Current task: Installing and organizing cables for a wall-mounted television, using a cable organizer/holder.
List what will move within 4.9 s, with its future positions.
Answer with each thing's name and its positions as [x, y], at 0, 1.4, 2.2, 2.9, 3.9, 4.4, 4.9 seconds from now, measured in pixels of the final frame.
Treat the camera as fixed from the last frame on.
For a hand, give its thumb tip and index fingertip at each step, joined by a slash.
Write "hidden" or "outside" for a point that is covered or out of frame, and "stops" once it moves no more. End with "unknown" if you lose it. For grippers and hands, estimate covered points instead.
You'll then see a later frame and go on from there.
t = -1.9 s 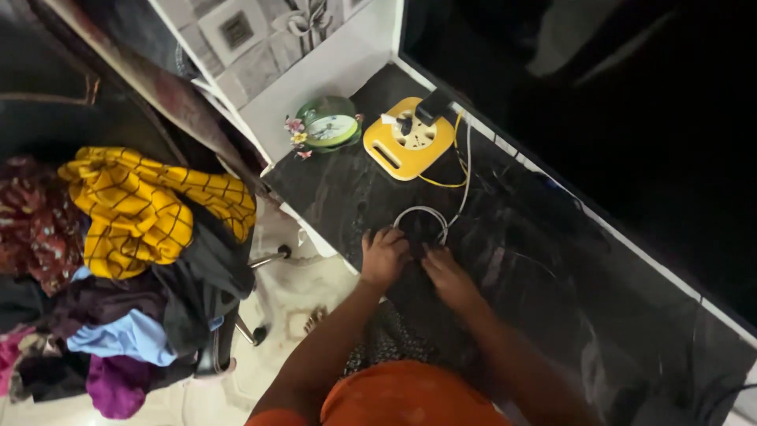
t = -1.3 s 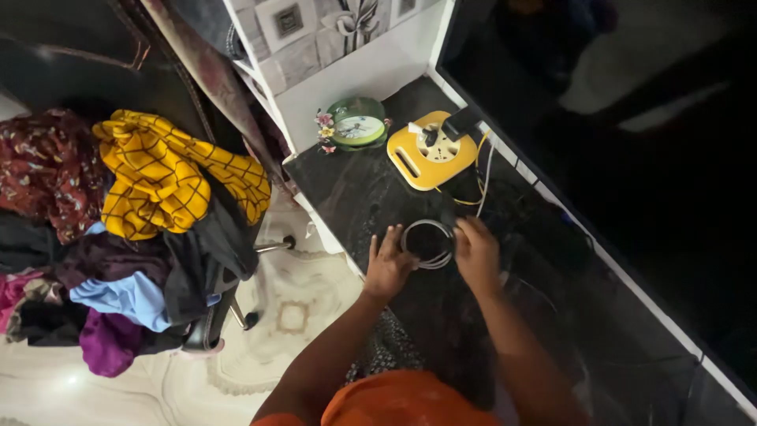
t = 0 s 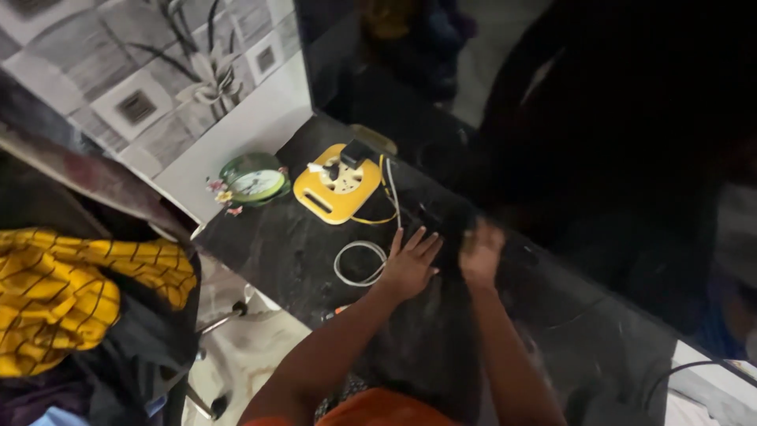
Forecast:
small black cloth: [473, 227] [439, 239] [443, 238] [518, 305] [403, 279] [472, 282] [454, 273]
left hand: [435, 274]/[438, 243] [433, 247]/[447, 214] [433, 251]/[445, 212] [442, 263]/[452, 236] [379, 303]/[385, 280] [414, 236]/[396, 241] [397, 261]/[396, 261]
right hand: [470, 235]/[482, 219] [437, 251]/[440, 226] [450, 251]/[454, 233] [533, 302]/[527, 288] [418, 286]/[407, 270] [474, 294]/[475, 269] [452, 286]/[454, 269]

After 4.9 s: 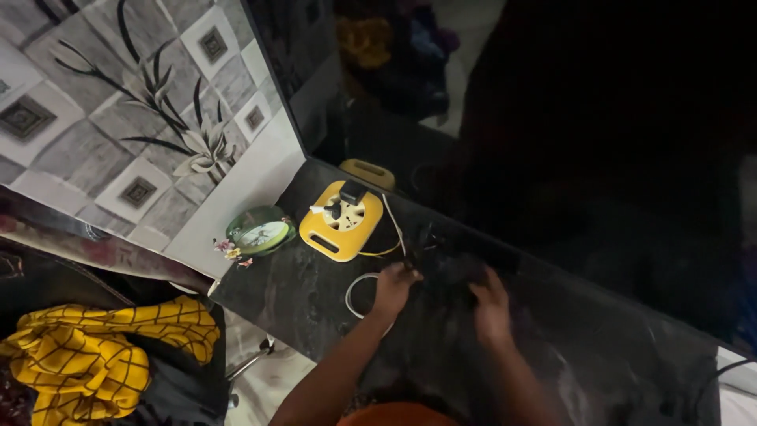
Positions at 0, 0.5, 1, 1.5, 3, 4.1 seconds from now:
small black cloth: [472, 275] [425, 258] [428, 273] [430, 280] [441, 313] hidden
bundled black cable: [412, 260] [410, 265] [410, 266] [411, 266] [409, 262] [422, 302]
left hand: [413, 273]/[413, 272] [409, 282]/[409, 281] [408, 276]/[410, 275] [411, 288]/[410, 270] [405, 252]/[409, 255] [422, 296]/[419, 295]
right hand: [472, 288]/[471, 271] [425, 283]/[414, 264] [434, 263]/[428, 261] [434, 273]/[431, 273] [444, 299]/[443, 296] [447, 243]/[449, 243]

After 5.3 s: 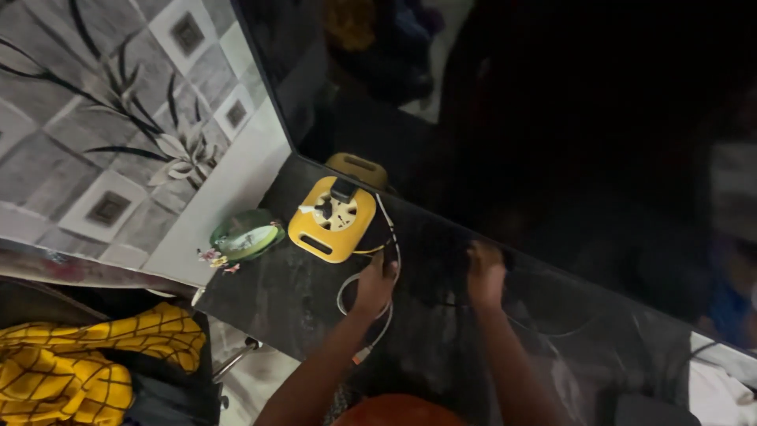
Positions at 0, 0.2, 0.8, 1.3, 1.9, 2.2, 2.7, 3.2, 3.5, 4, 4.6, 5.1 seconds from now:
coiled white cable with orange plug: [357, 296] [357, 296] [357, 296] [395, 282] [425, 296] [419, 293] [425, 284] [426, 284] [425, 291] [426, 277] [414, 275] [401, 284]
small black cloth: [468, 256] [466, 255] [435, 324] [417, 342] [427, 343] [421, 341] [443, 320] [438, 300] [444, 302] [456, 306] [471, 311] [424, 327]
bundled black cable: [389, 258] [389, 267] hidden hidden hidden [421, 244] [420, 244] [415, 256] [419, 262] [403, 225] [418, 228] hidden
left hand: [396, 265]/[387, 254] [406, 270]/[382, 248] [395, 323]/[389, 292] [402, 295]/[406, 283] [426, 263]/[445, 249] [413, 262]/[422, 245] [412, 250]/[418, 248] [412, 259]/[432, 260] [421, 270]/[436, 268] [422, 255]/[432, 257] [421, 243]/[425, 242] [478, 301]/[502, 262]
right hand: [467, 251]/[467, 241] [472, 251]/[478, 244] [428, 357]/[424, 325] [426, 358]/[416, 345] [434, 355]/[425, 348] [431, 354]/[423, 347] [431, 333]/[431, 319] [428, 316]/[424, 301] [410, 275]/[411, 278] [437, 245]/[439, 238] [462, 350]/[465, 314] [418, 355]/[414, 335]

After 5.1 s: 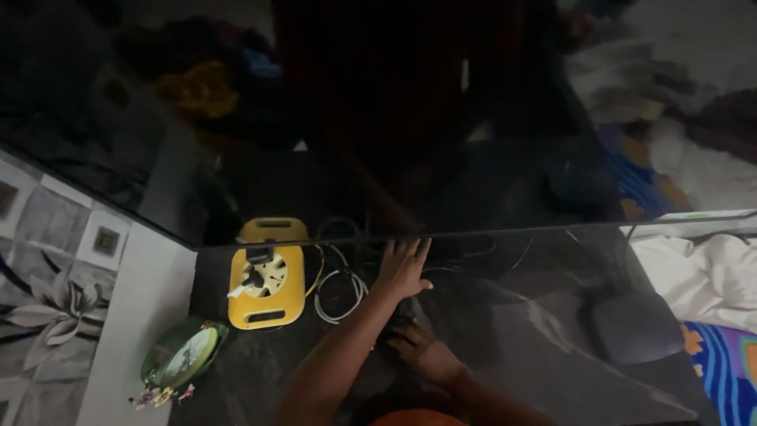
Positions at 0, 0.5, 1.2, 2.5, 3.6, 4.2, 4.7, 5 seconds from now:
small black cloth: [400, 328] [432, 360] [432, 266] [548, 367] [616, 369] [676, 338] hidden hidden
black set-top box: [636, 328] [636, 328] [636, 328] [636, 328] [636, 328] [668, 327] [720, 310] [693, 305]
left hand: [430, 280]/[431, 237] [424, 293]/[420, 241] [426, 279]/[425, 247] [430, 329]/[428, 297] [502, 381]/[498, 327] [586, 357]/[587, 290] [603, 363]/[593, 288] [599, 362]/[586, 289]
right hand: [407, 355]/[395, 339] [438, 373]/[424, 364] [413, 277]/[412, 262] [521, 372]/[554, 360] [620, 383]/[642, 368] [675, 352]/[689, 344] [543, 344]/[534, 317] [502, 272]/[502, 245]

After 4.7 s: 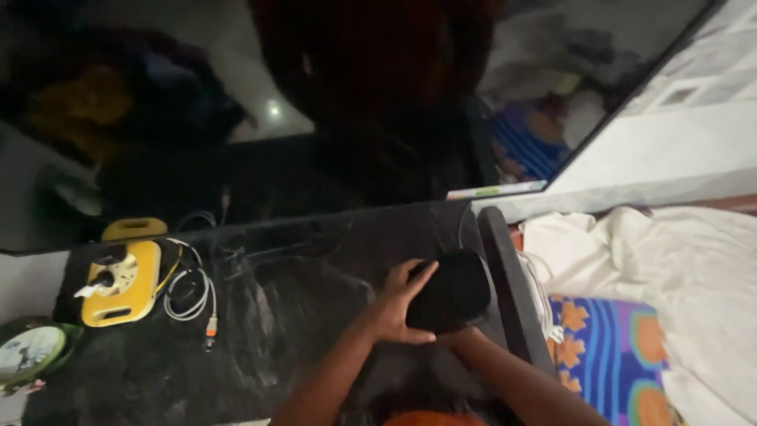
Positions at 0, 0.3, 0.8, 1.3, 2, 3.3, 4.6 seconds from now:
small black cloth: hidden hidden hidden [503, 346] [408, 376] [265, 349] [236, 334]
black set-top box: [448, 291] [444, 281] [431, 264] [433, 264] [415, 260] stops
green alarm clock with flowers: [28, 353] [28, 353] [28, 353] [28, 353] [28, 353] [28, 353] [181, 275]
left hand: [434, 341]/[434, 265] [429, 340]/[427, 266] [422, 319]/[422, 256] [431, 304]/[439, 245] [421, 302]/[415, 260] outside/[178, 410] [175, 297]/[131, 269]
right hand: [410, 320]/[405, 294] [379, 249]/[383, 221] [443, 243]/[465, 220] [489, 363]/[510, 349] [399, 386]/[406, 375] [279, 401]/[257, 364] [257, 378]/[228, 349]

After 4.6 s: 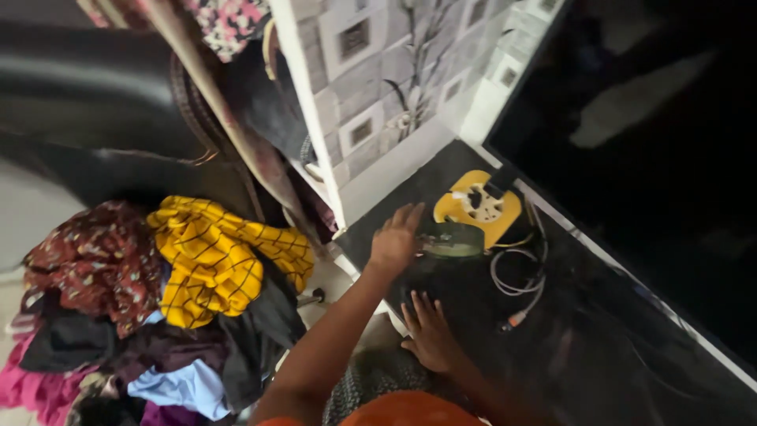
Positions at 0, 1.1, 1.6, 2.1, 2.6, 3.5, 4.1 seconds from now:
small black cloth: [416, 301] [348, 307] [400, 274] [341, 228] [402, 298] outside outside
green alarm clock with flowers: [450, 241] [418, 217] stops
left hand: [422, 245]/[422, 205] [324, 310]/[311, 291] [369, 316]/[360, 295] [346, 342]/[339, 319] [390, 357]/[384, 334] outside outside
right hand: [402, 344]/[403, 305] [362, 287]/[345, 278] [386, 314]/[388, 281] [343, 260]/[336, 247] [406, 331]/[401, 320] outside outside

